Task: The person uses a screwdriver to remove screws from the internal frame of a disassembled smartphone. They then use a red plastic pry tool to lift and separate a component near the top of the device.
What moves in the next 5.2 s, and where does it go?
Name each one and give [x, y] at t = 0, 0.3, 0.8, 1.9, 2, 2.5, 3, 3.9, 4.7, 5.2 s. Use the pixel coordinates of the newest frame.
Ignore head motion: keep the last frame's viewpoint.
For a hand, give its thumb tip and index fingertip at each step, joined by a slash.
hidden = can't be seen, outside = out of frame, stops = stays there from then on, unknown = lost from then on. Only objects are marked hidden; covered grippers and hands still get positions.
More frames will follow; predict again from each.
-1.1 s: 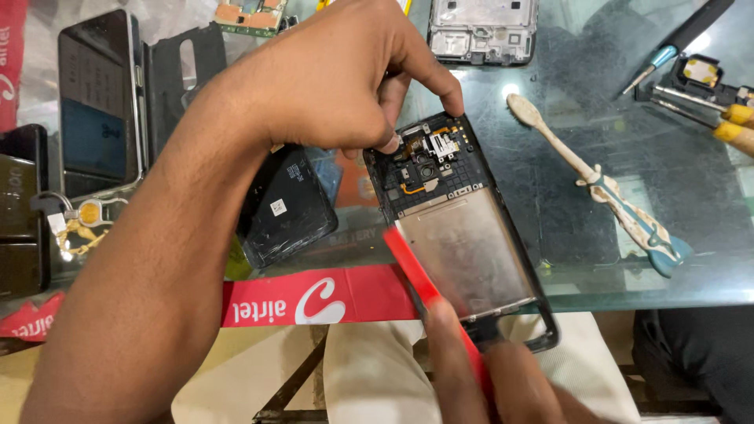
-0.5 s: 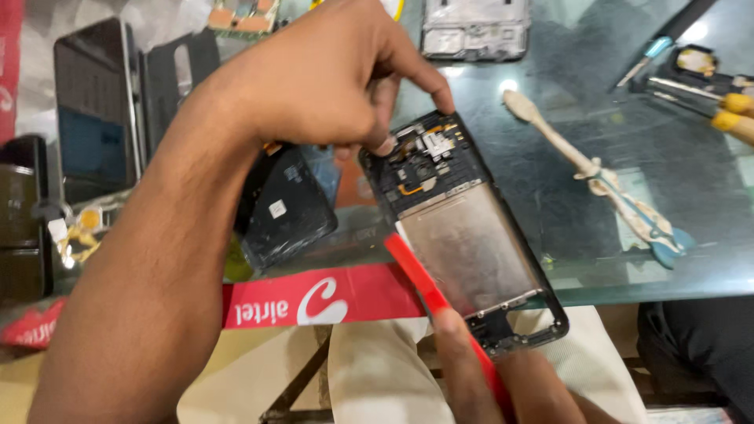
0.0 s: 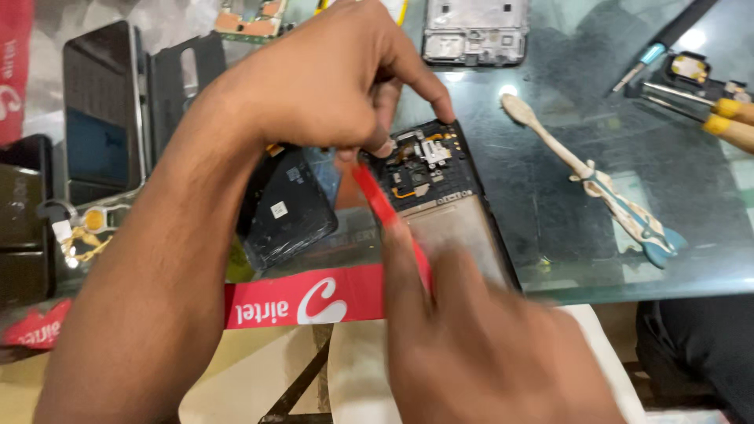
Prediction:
black smartphone internal frame: [448, 230] [448, 233] [442, 235] [452, 240] [454, 240] [452, 238] [425, 242] [461, 229] [457, 225] [455, 235]
red plastic brush tool: [394, 223] [404, 240] [392, 222] [433, 254] [448, 268] [447, 242] [428, 254] [399, 232] [378, 217] [397, 249]
left hand: [365, 139]/[438, 113] [364, 144]/[430, 115] [365, 145]/[436, 117] [362, 145]/[431, 113] [362, 148]/[432, 116] [364, 146]/[432, 112] [360, 121]/[436, 98] [356, 117]/[443, 104] [354, 112]/[441, 101] [362, 129]/[443, 103]
right hand: [434, 307]/[404, 217] [445, 316]/[419, 234] [455, 344]/[420, 247] [497, 346]/[445, 254] [512, 344]/[470, 260] [500, 331]/[468, 237] [512, 357]/[467, 274] [452, 333]/[410, 236] [427, 318]/[391, 224] [445, 349]/[415, 262]

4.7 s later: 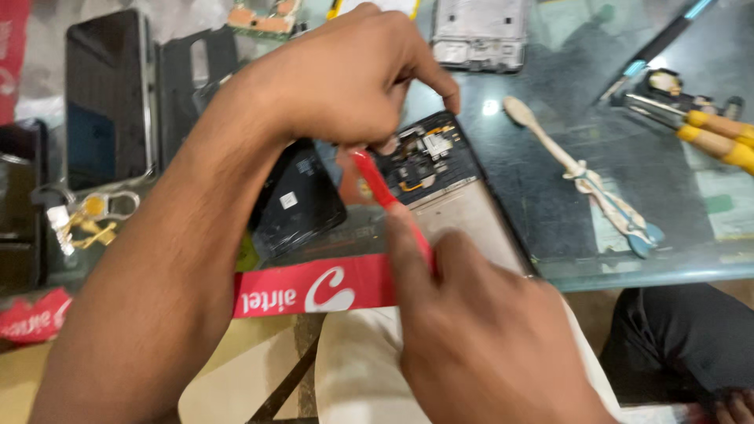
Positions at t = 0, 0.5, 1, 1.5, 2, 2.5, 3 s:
black smartphone internal frame: [459, 219] [458, 228] [462, 228] [461, 230] [463, 232] [464, 229] [463, 240]
red plastic brush tool: [392, 206] [406, 238] [437, 289] [467, 344] [413, 258] [431, 299] [395, 373]
left hand: [368, 110]/[446, 104] [375, 126]/[450, 105] [374, 132]/[435, 110] [374, 140]/[445, 113] [373, 142]/[450, 118] [370, 136]/[444, 111] [375, 145]/[440, 116]
right hand: [435, 302]/[405, 212] [450, 331]/[424, 249] [487, 332]/[427, 270] [498, 392]/[463, 327] [479, 375]/[426, 306] [505, 367]/[435, 337] [497, 417]/[441, 391]

